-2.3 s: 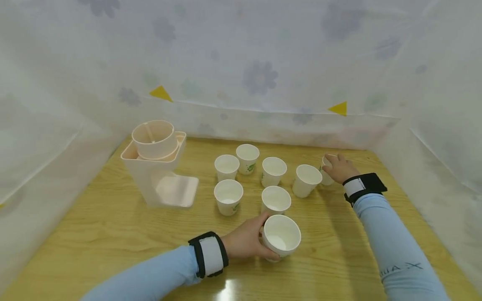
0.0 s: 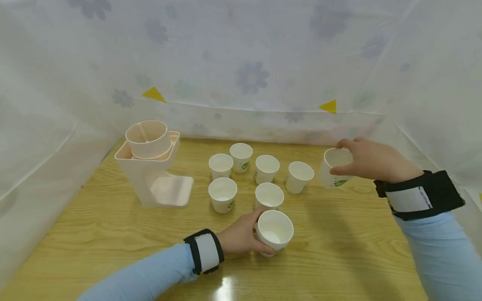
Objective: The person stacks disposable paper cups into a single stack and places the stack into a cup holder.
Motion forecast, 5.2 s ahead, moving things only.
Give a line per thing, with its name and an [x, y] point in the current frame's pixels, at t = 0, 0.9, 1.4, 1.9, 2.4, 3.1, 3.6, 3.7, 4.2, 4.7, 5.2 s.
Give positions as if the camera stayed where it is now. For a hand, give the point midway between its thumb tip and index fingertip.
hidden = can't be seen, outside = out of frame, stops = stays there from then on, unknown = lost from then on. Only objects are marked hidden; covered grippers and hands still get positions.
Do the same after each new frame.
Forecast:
stack of white paper cups: [273, 233] [271, 240] [271, 244] [270, 246] [270, 246] [270, 246] [270, 246] [270, 246] [270, 246] [273, 238] [272, 237]
white paper cup with green logo: [336, 168] [282, 214] [274, 220] [272, 224] [272, 226] stops
right hand: [335, 161] [284, 208] [275, 217] [275, 221] [275, 223] [273, 226] [273, 227] [273, 227] [272, 230] [285, 174] [297, 167]

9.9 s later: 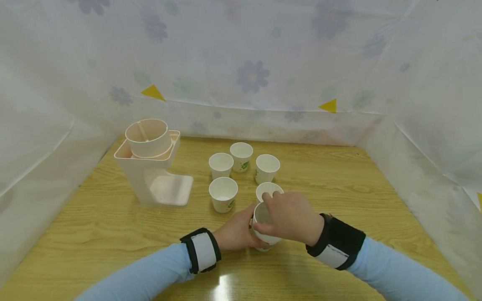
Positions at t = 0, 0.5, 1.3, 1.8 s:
right hand: [267, 217] [266, 218] [284, 232] [270, 228]

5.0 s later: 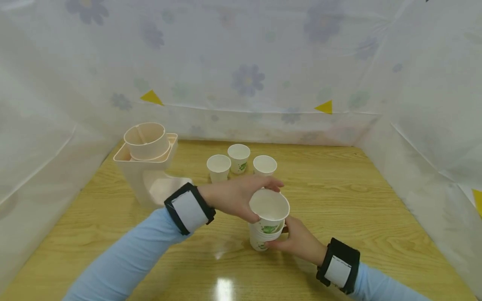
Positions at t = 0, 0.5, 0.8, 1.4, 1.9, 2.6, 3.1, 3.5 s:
white paper cup with green logo: [269, 212] [269, 215] [269, 217] [269, 219] stops
left hand: [274, 203] [274, 209] [273, 211] [272, 213] [272, 215] [271, 217] [272, 204] [272, 182]

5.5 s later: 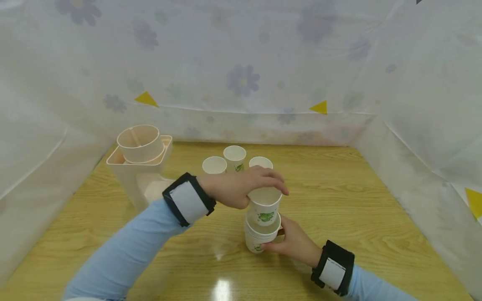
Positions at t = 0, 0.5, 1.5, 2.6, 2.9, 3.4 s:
white paper cup with green logo: [264, 206] [265, 220] [265, 225] [264, 226] [264, 224] [263, 221]
left hand: [266, 193] [268, 212] [268, 221] [268, 227] [267, 215] [231, 163]

